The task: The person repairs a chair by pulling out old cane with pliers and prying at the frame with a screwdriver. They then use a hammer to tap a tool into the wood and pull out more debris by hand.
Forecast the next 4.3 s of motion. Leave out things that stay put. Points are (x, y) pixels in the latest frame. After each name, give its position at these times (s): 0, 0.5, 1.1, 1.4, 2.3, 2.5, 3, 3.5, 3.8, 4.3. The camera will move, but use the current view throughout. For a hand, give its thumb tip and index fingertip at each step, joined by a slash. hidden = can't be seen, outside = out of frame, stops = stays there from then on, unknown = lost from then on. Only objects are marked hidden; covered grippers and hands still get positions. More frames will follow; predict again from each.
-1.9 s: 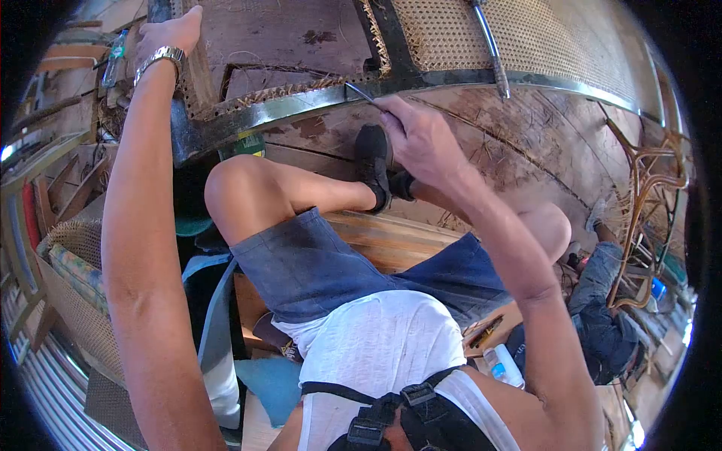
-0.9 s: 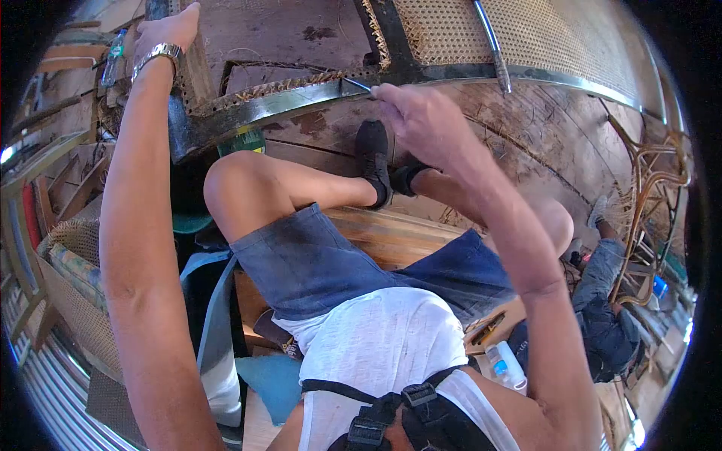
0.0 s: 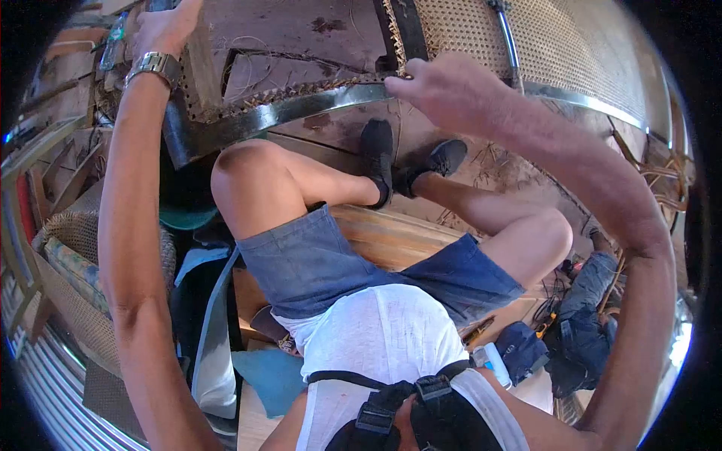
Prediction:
screwdriver with black and yellow handle: (386, 79) (390, 100) (388, 101) (382, 100) (384, 107) (382, 105) (379, 87) (380, 81) (380, 78) (373, 113)
dark wooden chair with woven cane: (415, 47) (416, 65) (415, 64) (417, 65) (417, 66) (417, 65) (413, 43) (417, 75) (408, 26) (413, 65)
left hand: outside/(135, 18) outside/(137, 15) outside/(131, 17) outside/(136, 11) outside/(135, 18) outside/(136, 17) outside/(134, 17) outside/(136, 15) outside/(161, 23) outside/(134, 12)
right hand: (417, 95)/(411, 88) (401, 115)/(395, 103) (400, 115)/(394, 102) (396, 113)/(390, 98) (394, 117)/(390, 108) (392, 115)/(387, 106) (387, 90)/(384, 82) (375, 58)/(371, 56) (391, 84)/(388, 79) (375, 123)/(378, 123)

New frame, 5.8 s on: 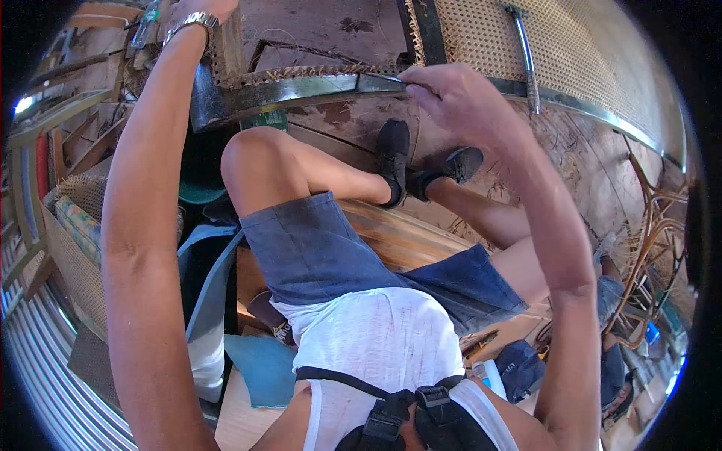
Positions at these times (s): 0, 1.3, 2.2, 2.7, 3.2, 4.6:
screwdriver with black and yellow handle: (399, 80) (394, 71) (390, 70) (400, 61) (397, 89) (401, 75)
dark wooden chair with woven cane: (434, 52) (430, 34) (422, 32) (428, 27) (433, 63) (434, 51)
right hand: (413, 88)/(406, 76) (413, 78)/(408, 68) (398, 78)/(396, 74) (408, 68)/(394, 62) (403, 102)/(390, 85) (402, 82)/(413, 70)

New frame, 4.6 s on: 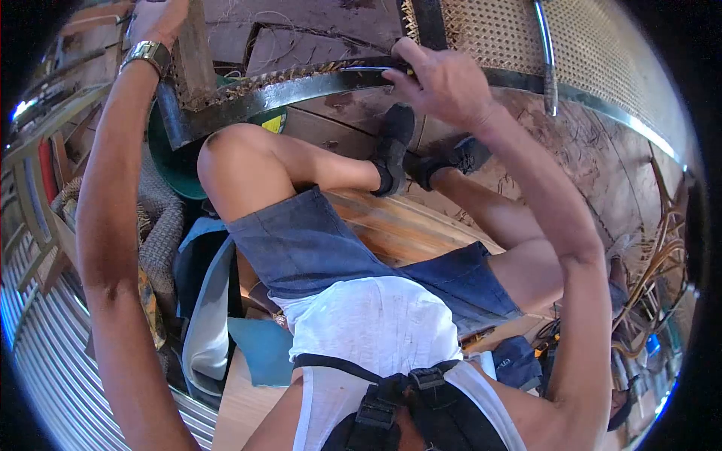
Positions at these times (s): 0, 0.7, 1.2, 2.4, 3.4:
screwdriver with black and yellow handle: (389, 70) (316, 97) (379, 103) (371, 117) hidden
dark wooden chair with woven cane: (432, 37) (433, 54) stops
left hand: outside outside/(144, 1) outside/(148, 15) outside/(155, 12) outside
right hand: (390, 78)/(404, 64) (331, 98)/(350, 101) (378, 131)/(382, 109) (377, 136)/(377, 114) (527, 33)/(518, 19)

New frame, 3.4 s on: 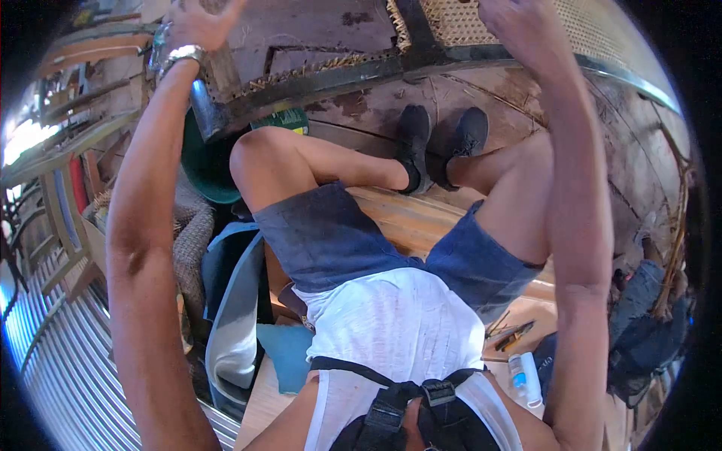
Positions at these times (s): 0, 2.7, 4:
dark wooden chair with woven cane: (423, 41) (450, 49) (452, 48)
left hand: outside (358, 56)/(358, 52) (363, 60)/(362, 54)

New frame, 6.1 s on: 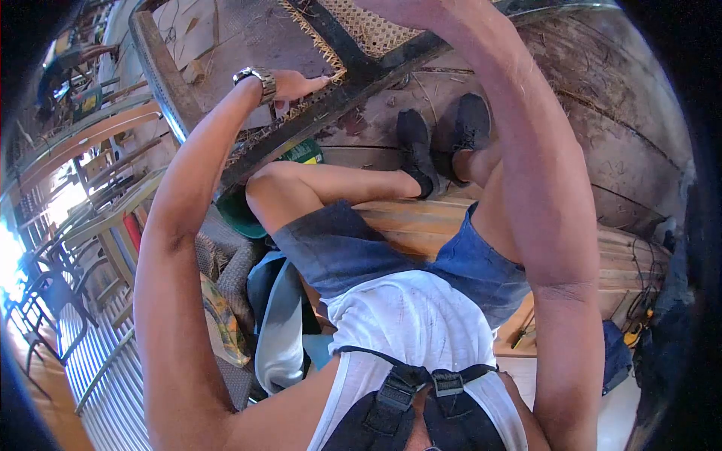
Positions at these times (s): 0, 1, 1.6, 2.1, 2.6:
dark wooden chair with woven cane: (360, 68) (350, 70) (343, 71) stops
left hand: (328, 81)/(298, 96) (279, 118)/(293, 109) (284, 111)/(292, 108) (293, 107)/(288, 106) (298, 101)/(289, 98)

